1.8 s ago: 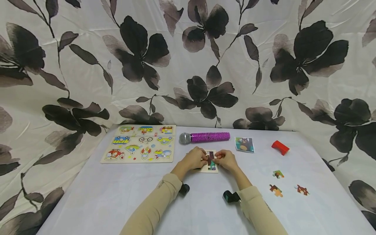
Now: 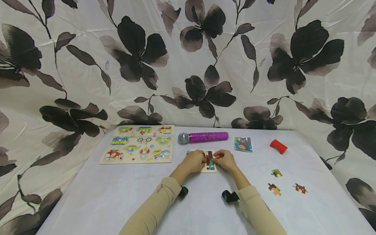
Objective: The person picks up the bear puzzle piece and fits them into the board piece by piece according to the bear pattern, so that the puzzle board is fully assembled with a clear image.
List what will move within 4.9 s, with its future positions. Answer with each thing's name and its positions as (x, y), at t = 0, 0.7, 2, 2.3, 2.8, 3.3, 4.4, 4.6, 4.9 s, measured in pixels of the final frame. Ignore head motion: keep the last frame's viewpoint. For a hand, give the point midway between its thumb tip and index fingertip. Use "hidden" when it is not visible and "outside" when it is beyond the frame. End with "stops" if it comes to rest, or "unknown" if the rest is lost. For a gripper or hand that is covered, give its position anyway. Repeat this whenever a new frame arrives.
teal and brown puzzle piece: (189, 153) (189, 153) (189, 153) (189, 153) (189, 155) (190, 154) (194, 147) stops
left hand: (200, 163) (200, 163) (200, 164) (200, 165) (187, 154) (185, 154) (189, 145) stops

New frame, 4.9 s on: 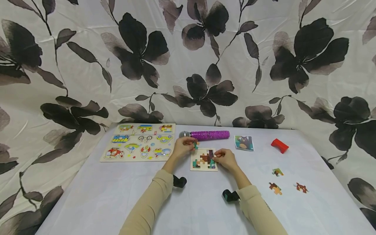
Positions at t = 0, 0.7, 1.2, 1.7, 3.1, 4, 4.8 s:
teal and brown puzzle piece: (195, 145) (196, 146) (196, 144) (196, 144) (194, 146) (197, 152) (199, 157)
left hand: (189, 143) (189, 142) (189, 141) (190, 143) (189, 144) (191, 147) (194, 155)

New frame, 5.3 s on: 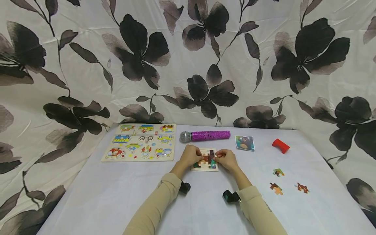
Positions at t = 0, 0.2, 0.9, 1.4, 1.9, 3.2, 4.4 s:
green corner puzzle piece: (278, 172) (278, 172) (278, 172) (278, 172) (278, 172) (277, 173) (236, 143)
left hand: (197, 157) (198, 156) (196, 159) (196, 163) stops

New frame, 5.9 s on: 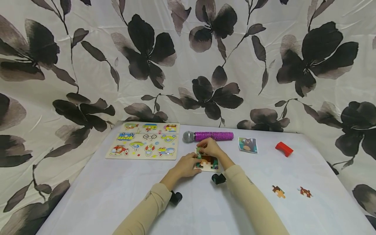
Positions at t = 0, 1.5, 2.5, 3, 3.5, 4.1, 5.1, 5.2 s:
orange and brown puzzle piece: (278, 192) (278, 192) (278, 192) (278, 192) (276, 190) (257, 157) (220, 146) (217, 148)
right hand: (193, 148) (195, 151) (203, 153) (255, 169) (269, 189) (252, 156) (215, 143) (213, 144)

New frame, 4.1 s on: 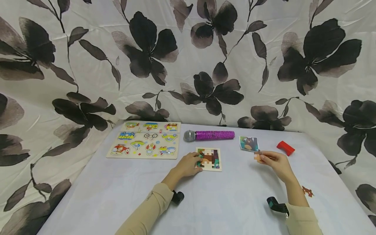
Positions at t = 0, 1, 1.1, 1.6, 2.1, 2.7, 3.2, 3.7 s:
orange and brown puzzle piece: (258, 156) (221, 145) (218, 146) (216, 147) (211, 153) (206, 162) stops
right hand: (254, 154) (216, 141) (214, 142) (211, 144) (208, 152) (203, 160) (201, 162) (206, 165)

